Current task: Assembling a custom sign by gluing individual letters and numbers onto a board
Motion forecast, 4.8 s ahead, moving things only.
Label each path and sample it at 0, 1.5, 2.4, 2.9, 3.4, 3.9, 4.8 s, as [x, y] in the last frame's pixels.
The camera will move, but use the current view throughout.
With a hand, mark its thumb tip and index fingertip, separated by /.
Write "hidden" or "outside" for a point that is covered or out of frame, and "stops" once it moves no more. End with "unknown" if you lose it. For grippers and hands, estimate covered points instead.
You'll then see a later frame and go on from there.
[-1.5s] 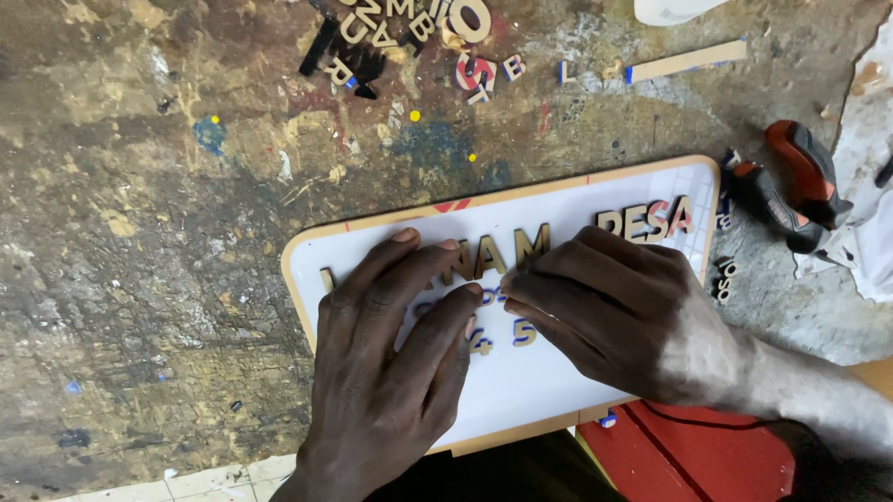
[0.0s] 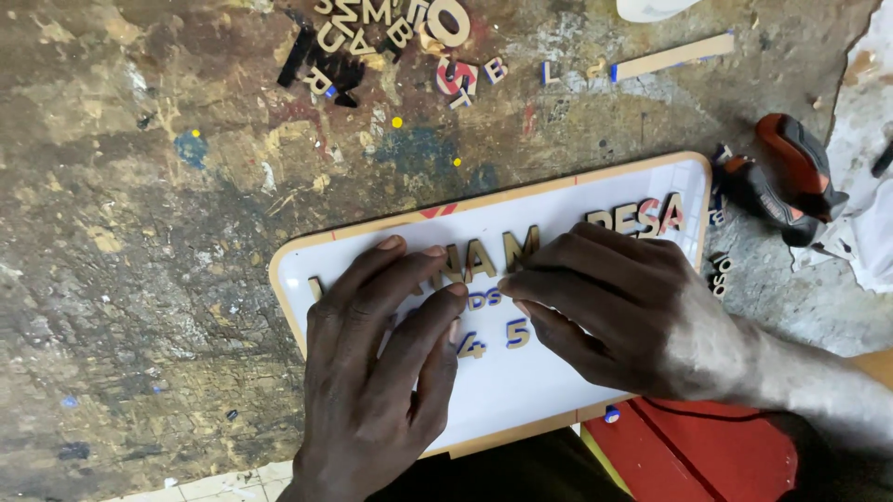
white sign board with tan border and lettering: [500, 305] [500, 305] [507, 311] [507, 320] [516, 333] stops
thin pin tool with white end: hidden hidden hidden [653, 218] [704, 268] hidden hidden
left hand: [441, 321]/[458, 294] [432, 404]/[364, 324] [431, 407]/[361, 281] [426, 417]/[308, 318] [427, 423]/[301, 454] [427, 422]/[317, 448] [426, 420]/[316, 456]
right hand: [528, 305]/[509, 282] [580, 269]/[572, 245] [557, 273]/[552, 202] [585, 292]/[600, 193] [611, 329]/[646, 238] [617, 345]/[660, 267] [615, 341]/[661, 270]

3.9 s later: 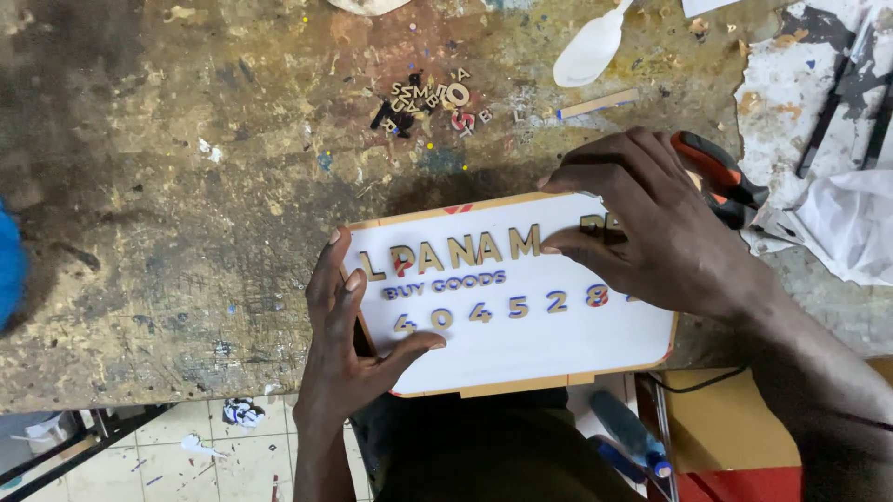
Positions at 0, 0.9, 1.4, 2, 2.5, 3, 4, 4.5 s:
left hand: [437, 341]/[359, 278] [436, 341]/[359, 282] [435, 338]/[368, 269] [435, 337]/[370, 261] [438, 326]/[398, 249] [438, 318]/[400, 245] [435, 319]/[410, 259] [434, 320]/[412, 264]
right hand: [544, 245]/[551, 183] [543, 244]/[554, 187] [543, 240]/[548, 181] [539, 234]/[542, 181] [508, 252]/[504, 227] [496, 261]/[496, 246] [506, 238]/[502, 232] [485, 259]/[485, 254]

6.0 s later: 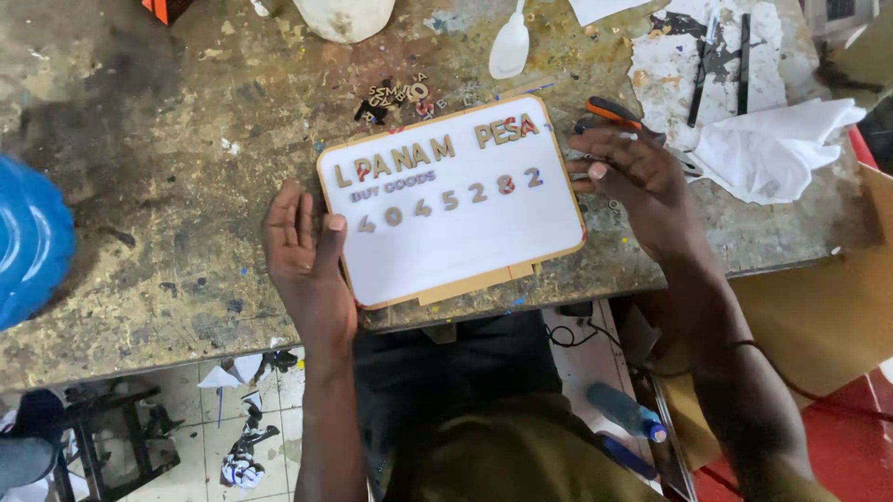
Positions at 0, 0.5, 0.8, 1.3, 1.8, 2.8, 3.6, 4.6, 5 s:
white sign board with tan border and lettering: [451, 201] [438, 137] [436, 139] [434, 137] [433, 127] [448, 130] [447, 128] stops
thin pin tool with white end: hidden [619, 88] hidden hidden hidden [613, 123] stops
left hand: [336, 215]/[286, 186] [317, 178]/[279, 149] [315, 175]/[282, 148] [319, 174]/[274, 150] [305, 186]/[255, 164] [331, 229]/[313, 195] [338, 232]/[314, 197] stops
right hand: [594, 166]/[587, 139] [570, 117]/[581, 81] [554, 97]/[569, 66] [545, 185]/[546, 168] [567, 150]/[575, 115] [575, 152]/[585, 118] [577, 151]/[588, 107] stops

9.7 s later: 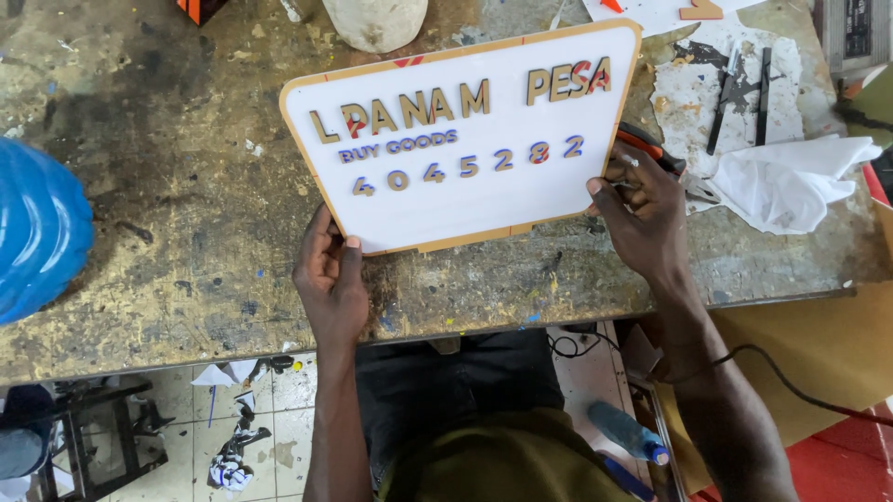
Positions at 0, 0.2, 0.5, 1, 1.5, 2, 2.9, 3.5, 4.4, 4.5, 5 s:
white sign board with tan border and lettering: [463, 142] [453, 151] [444, 194] [459, 234] [457, 234] [461, 244] [453, 237] stops
small cut-out letter with blue backing: hidden hidden hidden [451, 130] [451, 130] [451, 130] [451, 130] [451, 130] [448, 120] [450, 113] [457, 111]
thin pin tool with white end: [628, 160] [625, 167] [602, 183] [606, 199] [557, 194] [567, 179] hidden hidden [460, 98] [471, 90] [493, 85]
left hand: [350, 243]/[329, 206] [347, 250]/[324, 214] [340, 272]/[337, 247] [342, 267]/[339, 279] [368, 245]/[350, 220] [367, 248]/[361, 228] [411, 106]/[412, 96] [400, 120]/[403, 112] [428, 128]/[437, 119] [442, 106]/[443, 117] [445, 106]/[451, 114]
right hand: [595, 182]/[602, 141] [592, 194]/[597, 152] [582, 199]/[575, 178] [595, 205]/[590, 197] [548, 195]/[537, 190] [554, 183]/[543, 181] [569, 44]/[586, 43] [468, 122]/[458, 123] [457, 105]/[451, 105] [458, 100]/[455, 100] [462, 107]/[463, 102]

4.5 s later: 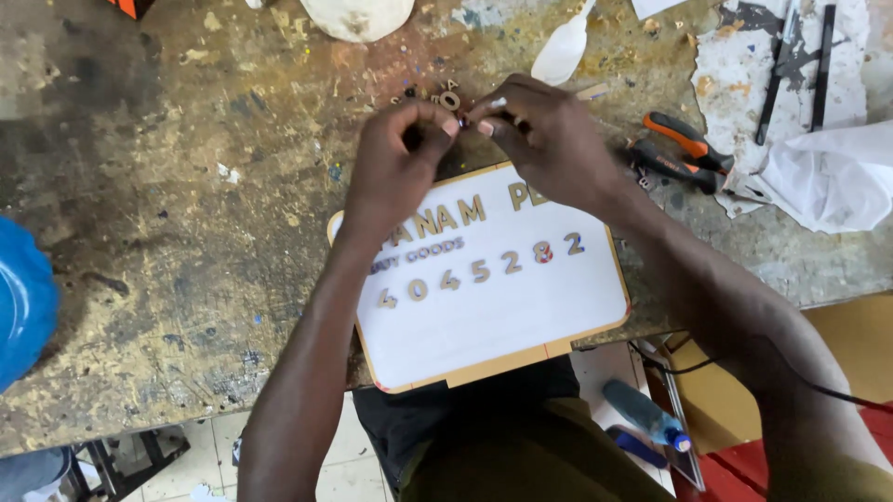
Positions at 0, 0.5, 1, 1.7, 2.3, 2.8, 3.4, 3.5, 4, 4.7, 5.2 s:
small cut-out letter with blue backing: [463, 123] [475, 127] [486, 142] [484, 154] [486, 154] [486, 158] [485, 161] [485, 164] [490, 151] [497, 147] [495, 158]
thin pin tool with white end: [494, 105] [527, 105] [538, 107] [518, 141] [531, 140] [527, 141] [523, 151] [524, 151] hidden hidden hidden
left hand: [457, 122]/[458, 132] [465, 130]/[471, 138] [482, 146]/[486, 144] [481, 154]/[479, 161] [481, 157]/[479, 158] [484, 157]/[478, 165] [484, 165]/[478, 168] [485, 166]/[481, 170] [486, 155]/[486, 153] [490, 155]/[497, 136] [489, 161]/[496, 148]
right hand: [480, 120]/[472, 115] [487, 134]/[489, 128] [491, 138]/[499, 129] [494, 152]/[492, 144] [490, 153]/[490, 146] [492, 157]/[490, 150] [496, 159]/[494, 156] [494, 162]/[492, 158] [503, 142]/[500, 143] [513, 142]/[511, 139] [510, 152]/[506, 151]

